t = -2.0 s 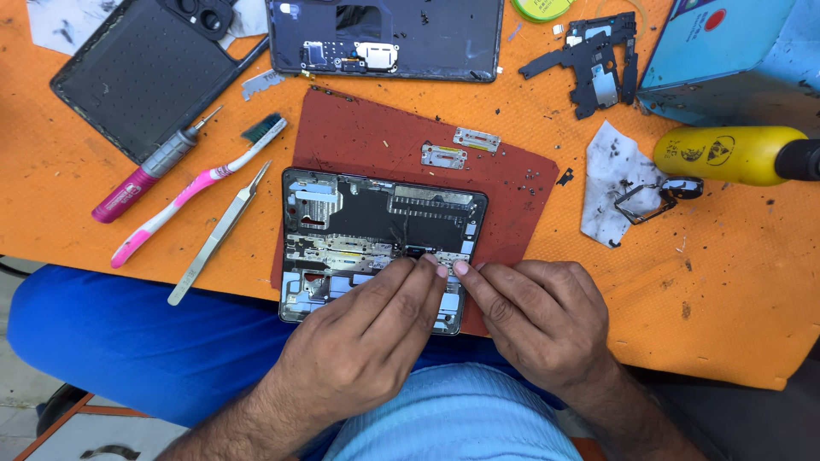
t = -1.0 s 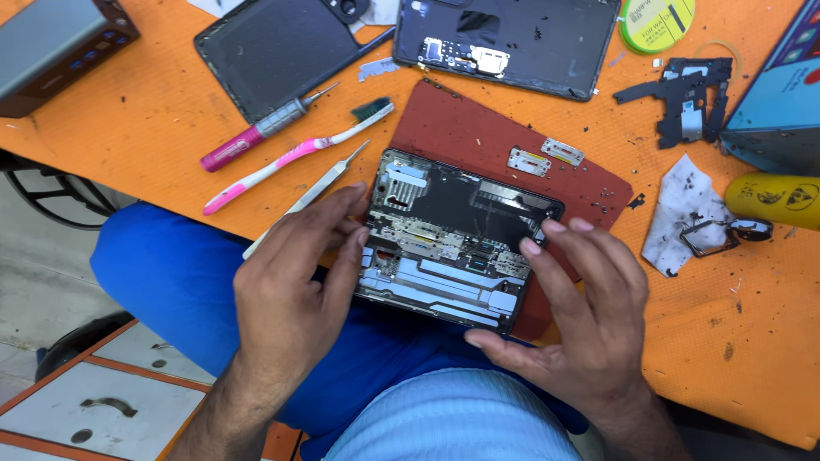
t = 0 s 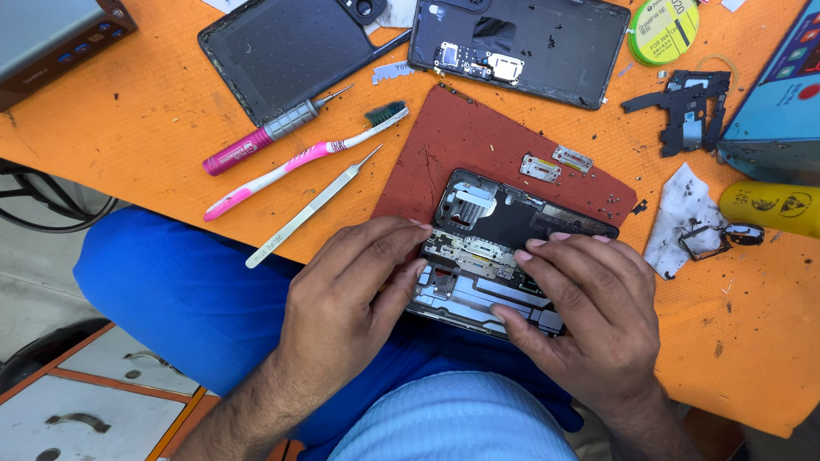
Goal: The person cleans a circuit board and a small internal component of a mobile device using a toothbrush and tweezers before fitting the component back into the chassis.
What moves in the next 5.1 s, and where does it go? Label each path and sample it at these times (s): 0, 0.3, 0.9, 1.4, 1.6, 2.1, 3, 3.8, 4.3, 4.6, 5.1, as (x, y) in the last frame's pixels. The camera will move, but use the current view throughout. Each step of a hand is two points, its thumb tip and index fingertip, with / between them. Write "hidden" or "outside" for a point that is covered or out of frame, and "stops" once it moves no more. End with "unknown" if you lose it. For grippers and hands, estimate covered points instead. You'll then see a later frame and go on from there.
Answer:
opened foldable phone chassis: (510, 260) (508, 258) (502, 262) (492, 258) (489, 259) (488, 264) (492, 266) (494, 262) stops
left hand: (420, 269)/(419, 230) (386, 242)/(379, 214) (317, 222)/(304, 198) (407, 265)/(401, 234) (406, 268)/(401, 240) (406, 267)/(401, 238) (411, 266)/(419, 235) (411, 264)/(413, 229) stops
right hand: (495, 308)/(526, 256) (496, 287)/(508, 263) (509, 264)/(514, 249) (468, 269)/(439, 238) (470, 269)/(438, 237) (456, 259)/(445, 231) (461, 280)/(450, 240) (457, 432)/(429, 404) (471, 270)/(465, 253) (479, 278)/(449, 243) (477, 279)/(459, 240)

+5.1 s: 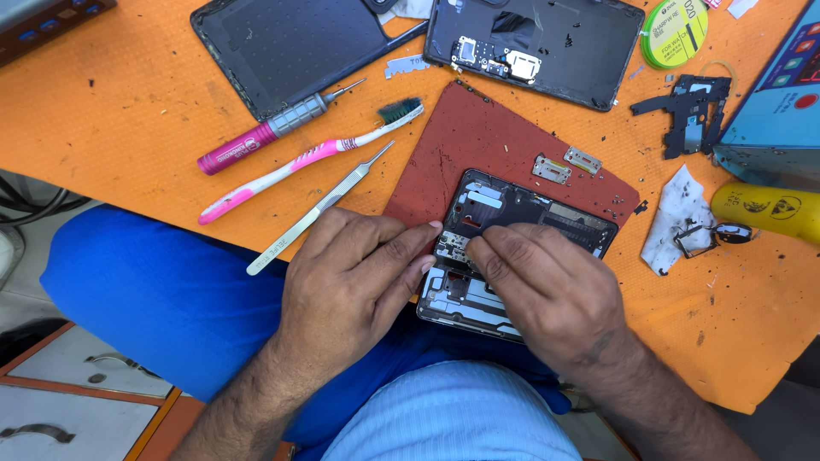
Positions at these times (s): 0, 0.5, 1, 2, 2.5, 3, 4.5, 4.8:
opened foldable phone chassis: (515, 257) (512, 262) (515, 260) (529, 259) (521, 257) (520, 258) (531, 273) (531, 273)
pink and grey precision screwdriver: (269, 131) (269, 131) (269, 131) (269, 131) (269, 131) (269, 131) (269, 131) (254, 120)
left hand: (428, 266)/(432, 229) (426, 269)/(428, 230) (429, 269)/(430, 227) (440, 277)/(447, 228) (440, 280)/(455, 226) (438, 276)/(449, 224) (250, 190)/(239, 168) (239, 149)/(226, 119)
right hand: (495, 277)/(479, 238) (504, 279)/(475, 244) (505, 280)/(501, 248) (520, 291)/(500, 255) (512, 275)/(497, 244) (547, 270)/(549, 255) (464, 430)/(498, 411) (496, 395)/(490, 411)

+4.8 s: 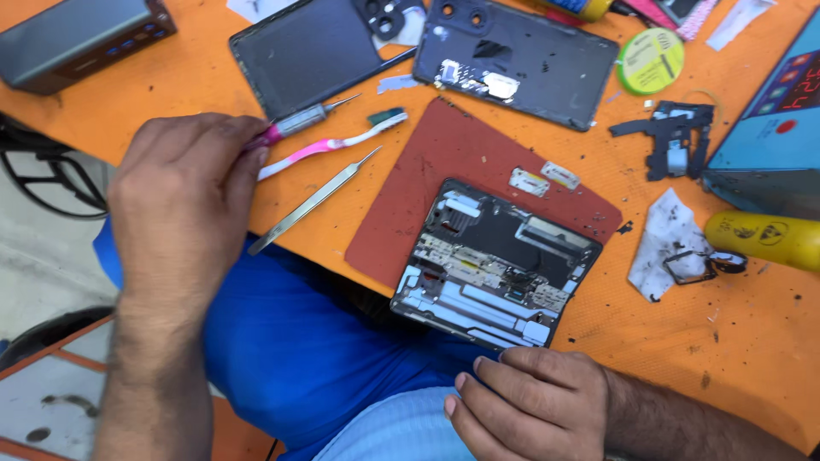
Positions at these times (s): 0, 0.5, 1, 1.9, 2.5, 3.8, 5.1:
opened foldable phone chassis: (493, 266) (515, 259) (512, 262) (517, 259) (519, 272) (521, 281) (490, 273)
pink and grey precision screwdriver: (278, 129) (301, 208) (412, 238) hidden hidden hidden (401, 197)
left hand: (262, 149)/(252, 123) (265, 241)/(238, 206) (430, 242)/(401, 205) (493, 300)/(502, 280) (469, 284)/(498, 251) (502, 272)/(528, 241) (426, 211)/(395, 160)
right hand: (461, 387)/(451, 399) (494, 303)/(491, 294) (494, 288)/(497, 255) (494, 298)/(497, 253) (504, 285)/(509, 250) (487, 272)/(498, 244) (499, 155)/(497, 147)

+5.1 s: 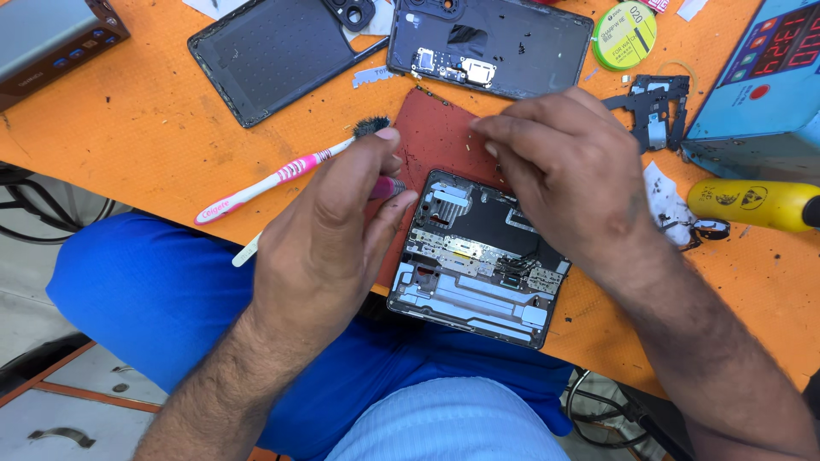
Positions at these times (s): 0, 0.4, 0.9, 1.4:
opened foldable phone chassis: (484, 259) (498, 256) (506, 258) (507, 255)
pink and grey precision screwdriver: (384, 187) (470, 258) (500, 261) (513, 300)
left hand: (411, 200)/(377, 146) (489, 268)/(469, 229) (507, 275)/(514, 235) (526, 320)/(541, 293)
right hand: (481, 137)/(479, 128) (499, 273)/(505, 233) (497, 277)/(508, 237) (508, 276)/(524, 236)

